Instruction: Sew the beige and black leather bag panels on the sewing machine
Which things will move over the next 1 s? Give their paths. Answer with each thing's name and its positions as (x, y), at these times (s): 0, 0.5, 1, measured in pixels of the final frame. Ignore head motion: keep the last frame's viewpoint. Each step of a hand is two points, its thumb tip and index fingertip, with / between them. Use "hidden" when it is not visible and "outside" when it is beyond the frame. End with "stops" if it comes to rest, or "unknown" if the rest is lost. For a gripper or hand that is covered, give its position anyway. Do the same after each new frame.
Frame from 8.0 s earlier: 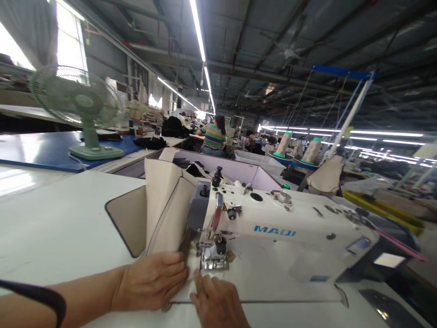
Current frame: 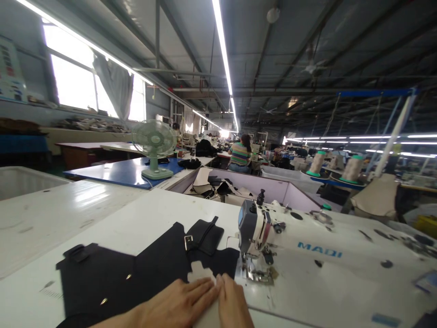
beige and black leather bag panel assembly: (160, 273) (205, 265) (198, 273)
left hand: (197, 309)/(221, 293) (220, 264)/(239, 261) (222, 293)/(238, 285)
right hand: (223, 282)/(219, 283) (235, 288)/(232, 291) (262, 285)/(255, 283)

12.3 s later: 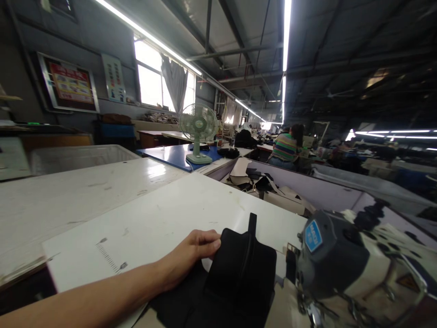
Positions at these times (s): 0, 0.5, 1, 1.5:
beige and black leather bag panel assembly: (229, 287) (225, 292) (230, 318) outside
left hand: (224, 242)/(227, 256) (211, 220)/(229, 246) (226, 266)/(232, 241) unknown

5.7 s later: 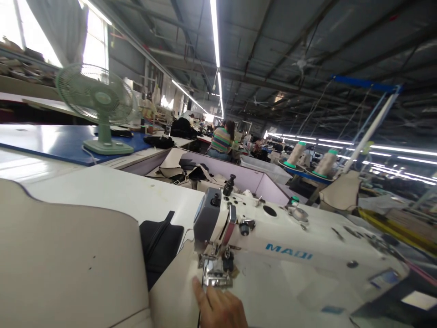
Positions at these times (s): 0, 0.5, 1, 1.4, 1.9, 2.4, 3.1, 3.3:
beige and black leather bag panel assembly: (96, 269) (105, 262) (105, 250) (109, 243) (110, 234) (110, 232) (115, 227) (118, 226)
right hand: (209, 297)/(195, 282) (206, 302)/(198, 281) (210, 305)/(198, 286) (196, 302)/(194, 313) (192, 309)/(191, 310) (202, 302)/(194, 293) (209, 288)/(200, 279) (208, 285)/(200, 277)

